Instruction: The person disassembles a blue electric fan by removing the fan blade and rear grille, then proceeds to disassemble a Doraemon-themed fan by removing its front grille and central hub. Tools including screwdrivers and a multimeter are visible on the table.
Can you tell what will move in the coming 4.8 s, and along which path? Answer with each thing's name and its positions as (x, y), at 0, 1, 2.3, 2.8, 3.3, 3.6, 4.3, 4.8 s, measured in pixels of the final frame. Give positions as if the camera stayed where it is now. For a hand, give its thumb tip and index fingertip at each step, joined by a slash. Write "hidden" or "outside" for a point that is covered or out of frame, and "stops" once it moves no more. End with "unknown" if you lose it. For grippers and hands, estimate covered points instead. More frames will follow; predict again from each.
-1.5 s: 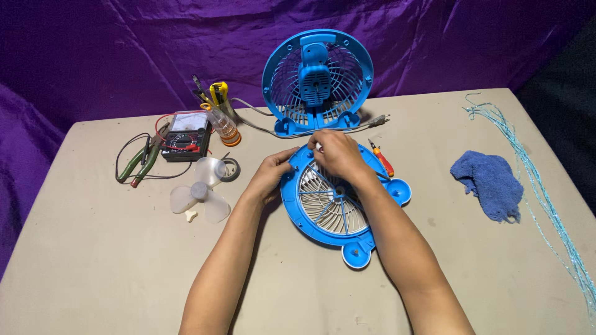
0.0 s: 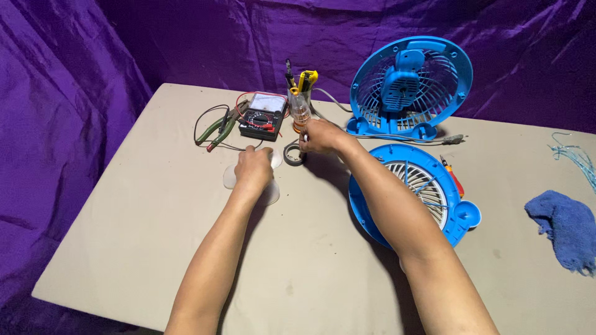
stars-and-stripes screwdriver: (305, 139) (379, 147) (386, 153) (359, 151) (334, 149) (371, 145) hidden hidden
left hand: (267, 168)/(271, 150) (351, 159)/(352, 156) (359, 164)/(365, 164) (304, 147)/(310, 142) (282, 151)/(284, 142) (298, 152)/(299, 143) (371, 162)/(373, 167) (365, 157)/(366, 167)
right hand: (302, 146)/(304, 142) (369, 154)/(371, 150) (371, 158)/(372, 154) (330, 149)/(330, 147) (302, 150)/(303, 147) (323, 138)/(327, 136) (462, 170)/(469, 175) (453, 176)/(462, 180)

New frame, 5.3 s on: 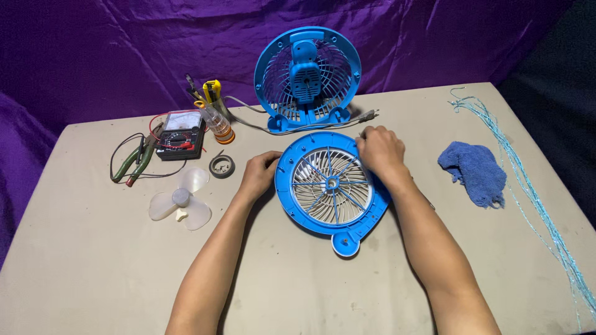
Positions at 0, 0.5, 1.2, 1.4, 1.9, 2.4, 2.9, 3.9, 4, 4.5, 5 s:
blue Doraemon fan front grille: (332, 183) (332, 183) (336, 181) (338, 172) (361, 145) (334, 144) (320, 152) (312, 160) (313, 161) (304, 163) (304, 163)
white eyes piece with red nose: hidden hidden hidden hidden (299, 161) (289, 135) (290, 140) (305, 134) (310, 132) (273, 140) (184, 171)
left hand: (280, 160)/(283, 155) (285, 166)/(288, 157) (291, 175)/(294, 164) (298, 181)/(300, 167) (290, 159)/(290, 154) (267, 122)/(281, 111) (265, 130)/(279, 129) (269, 144)/(267, 132) (271, 146)/(267, 135) (251, 145)/(255, 141) (159, 179)/(161, 176)
right hand: (357, 140)/(365, 137) (297, 203)/(307, 167) (306, 220)/(301, 175) (311, 208)/(304, 162) (373, 159)/(363, 119) (394, 126)/(371, 113) (362, 124)/(357, 114) (317, 130)/(319, 133) (321, 127)/(322, 132) (288, 136)/(285, 137) (197, 167)/(199, 167)

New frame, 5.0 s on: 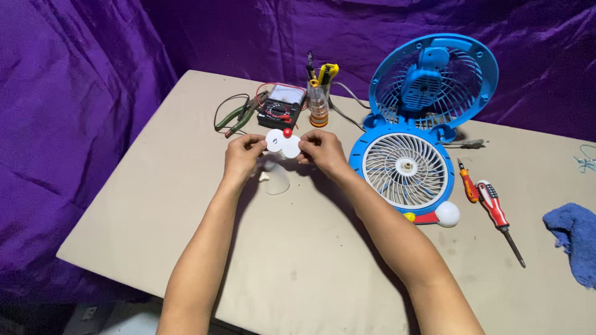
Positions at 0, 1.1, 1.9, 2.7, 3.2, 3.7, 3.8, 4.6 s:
blue Doraemon fan front grille: (405, 169) (405, 169) (405, 169) (416, 167) (435, 143) (429, 142) (431, 144) (449, 121)
translucent three-blade fan propeller: (270, 175) (258, 188) (258, 182) stops
left hand: (265, 143)/(266, 140) (265, 176)/(254, 162) (353, 159)/(343, 148) (370, 150)/(361, 136) (384, 127)/(377, 105) (375, 138)/(369, 121) (375, 138)/(369, 120) (416, 160)/(419, 132)
right hand: (300, 142)/(301, 143) (292, 150)/(292, 154) (397, 141)/(394, 141) (450, 171)/(467, 162) (473, 157)/(485, 144) (475, 160)/(472, 152) (476, 162)/(475, 153) (496, 156)/(501, 147)

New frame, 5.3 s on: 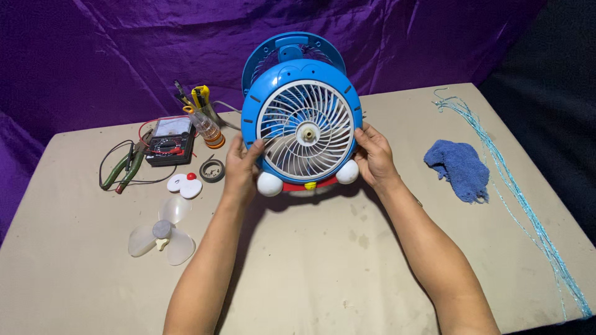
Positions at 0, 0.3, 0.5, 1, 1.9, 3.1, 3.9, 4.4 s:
blue Doraemon fan front grille: (305, 127) (301, 135) (301, 136) (297, 137) (296, 138) (298, 138) (298, 127) (300, 128)
stars-and-stripes screwdriver: (392, 174) (392, 174) (392, 174) (392, 174) (396, 161) (386, 157) stops
small orange screwdriver: (362, 152) (362, 152) (362, 152) (362, 152) (362, 152) (388, 121) (337, 141) (337, 142)
left hand: (262, 140)/(257, 131) (267, 153)/(269, 146) (267, 153)/(270, 144) (263, 152)/(268, 144) (263, 153)/(267, 145) (266, 153)/(270, 146) (272, 148)/(274, 145) (274, 148)/(275, 145)
right hand: (358, 130)/(350, 123) (352, 136)/(346, 127) (352, 136)/(346, 126) (383, 130)/(379, 126) (389, 137)/(391, 130) (385, 126)/(391, 122) (336, 146)/(341, 133) (334, 146)/(340, 136)

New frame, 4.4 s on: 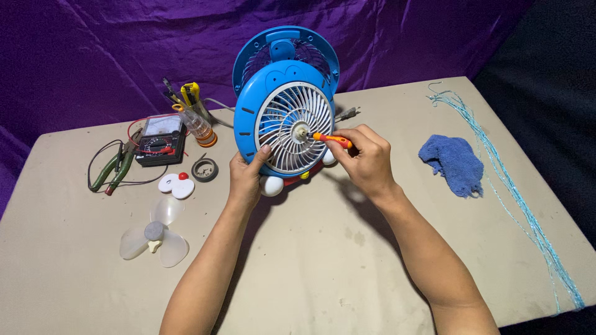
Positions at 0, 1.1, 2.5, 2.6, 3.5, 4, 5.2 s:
stars-and-stripes screwdriver: (385, 158) (385, 158) (385, 158) (385, 158) (385, 158) (385, 158) (352, 124)
small orange screwdriver: (331, 139) (329, 141) (328, 140) (328, 139) (335, 142) (392, 128) hidden
right hand: (327, 143)/(333, 134) (326, 146)/(333, 136) (331, 142)/(335, 139) (331, 142)/(334, 139) (337, 139)/(340, 137) (393, 129)/(401, 126) (362, 130)/(376, 112)

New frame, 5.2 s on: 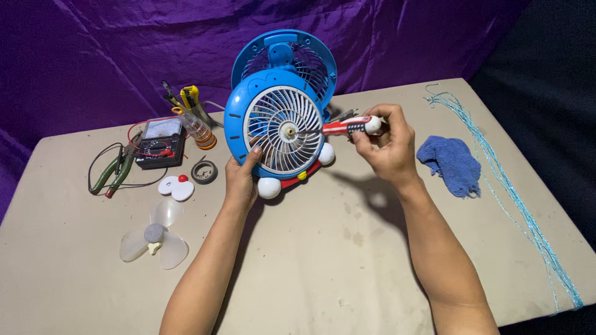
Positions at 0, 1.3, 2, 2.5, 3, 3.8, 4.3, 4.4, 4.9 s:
stars-and-stripes screwdriver: (343, 128) (327, 135) (347, 134) (345, 139) (345, 144) (352, 143) (368, 120) (372, 105) (377, 101)
left hand: (257, 148)/(259, 141) (259, 149)/(260, 140) (263, 149)/(263, 147) (260, 149)/(261, 148) (269, 153)/(270, 150) (270, 154)/(272, 152) (249, 147)/(253, 139) (250, 149)/(255, 138) (249, 150)/(258, 137)
right hand: (356, 132)/(369, 115) (336, 140)/(351, 131) (358, 141)/(365, 127) (355, 149)/(358, 136) (352, 148)/(362, 141) (356, 155)/(361, 143) (368, 133)/(369, 117) (375, 123)/(371, 112) (359, 120)/(367, 122)

